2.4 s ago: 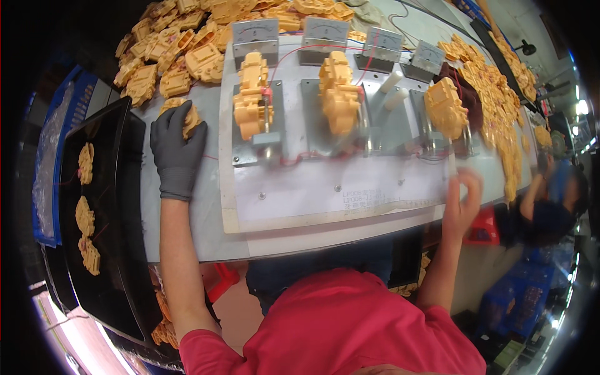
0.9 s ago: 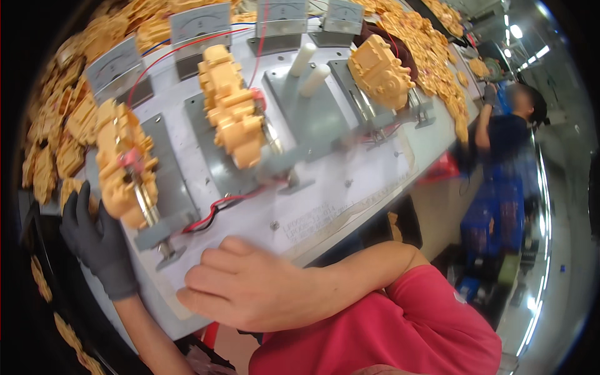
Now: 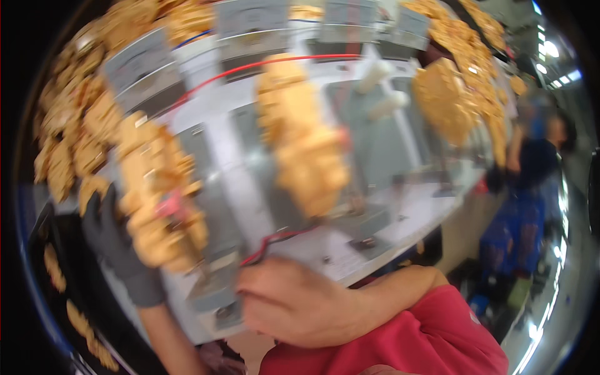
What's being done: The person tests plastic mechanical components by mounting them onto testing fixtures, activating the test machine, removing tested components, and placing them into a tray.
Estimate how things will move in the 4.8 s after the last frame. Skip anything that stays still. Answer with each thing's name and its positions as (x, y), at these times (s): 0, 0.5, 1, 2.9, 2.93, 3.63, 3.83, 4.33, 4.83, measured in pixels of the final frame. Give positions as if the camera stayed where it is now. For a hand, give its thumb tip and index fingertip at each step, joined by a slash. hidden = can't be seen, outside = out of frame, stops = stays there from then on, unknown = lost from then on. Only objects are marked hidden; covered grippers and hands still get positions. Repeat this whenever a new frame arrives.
right hand: (259, 320)/(242, 300) (269, 308)/(252, 297) (269, 315)/(252, 305) (260, 310)/(248, 297) (260, 310)/(248, 297) (263, 312)/(237, 297) (269, 309)/(241, 296) (257, 294)/(241, 289) (259, 291)/(240, 292)

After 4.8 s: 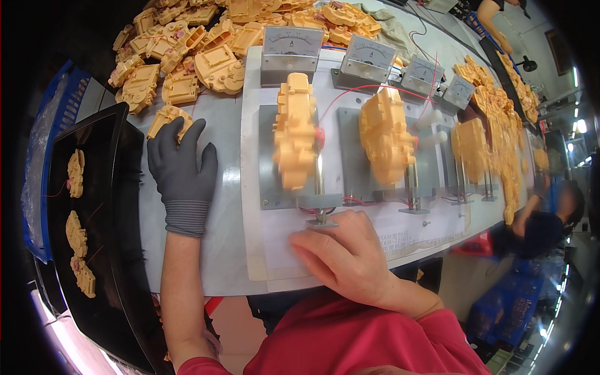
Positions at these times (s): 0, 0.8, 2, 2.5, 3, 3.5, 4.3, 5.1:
yellow plastic gearbox with red wire: (295, 131) (295, 131) (295, 131) (295, 131) (295, 131) (295, 131) (295, 131) (275, 109)
left hand: (201, 148)/(198, 123) (188, 146)/(184, 123) (190, 147)/(186, 123) (190, 147)/(186, 123) (191, 147)/(187, 123) (192, 147)/(188, 122) (195, 143)/(184, 114) (303, 120)/(271, 61)
right hand: (303, 250)/(296, 239) (298, 257)/(293, 242) (299, 263)/(293, 248) (300, 261)/(298, 250) (300, 257)/(297, 244) (293, 252)/(293, 242) (290, 243)/(296, 243) (287, 233)/(310, 197)

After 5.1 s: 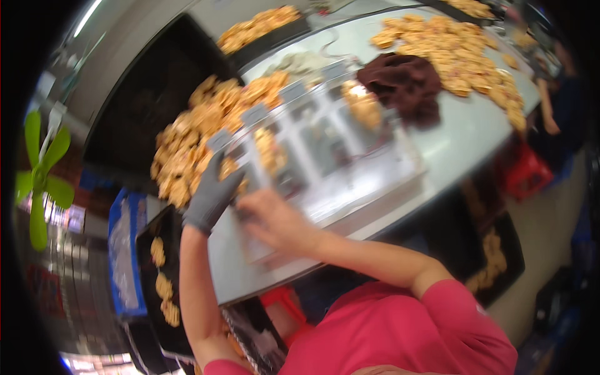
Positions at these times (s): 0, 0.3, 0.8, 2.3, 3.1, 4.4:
yellow plastic gearbox with red wire: (232, 174) (228, 176) (374, 228) hidden hidden hidden
left hand: (241, 173)/(223, 153) (229, 171)/(213, 149) (348, 248)/(351, 197) (210, 211)/(199, 198) (225, 187)/(224, 174) (217, 195)/(221, 185)
right hand: (251, 229)/(241, 204) (251, 244)/(238, 223) (374, 240)/(361, 212) (450, 205)/(444, 195) (322, 224)/(316, 212) (302, 222)/(310, 216)

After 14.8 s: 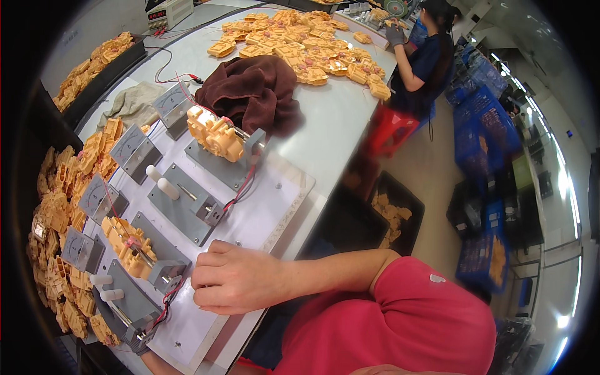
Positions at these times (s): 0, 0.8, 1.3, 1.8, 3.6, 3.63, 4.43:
left hand: (94, 293)/(94, 279) (103, 300)/(98, 288) (108, 300)/(97, 286) (104, 299)/(99, 281) (107, 296)/(100, 282) (106, 296)/(99, 282) (100, 296)/(102, 282)
right hand: (206, 302)/(210, 298) (204, 302)/(208, 296) (203, 300)/(207, 295) (204, 299)/(204, 296) (207, 304)/(210, 297) (207, 304)/(210, 297) (283, 188)/(279, 179)

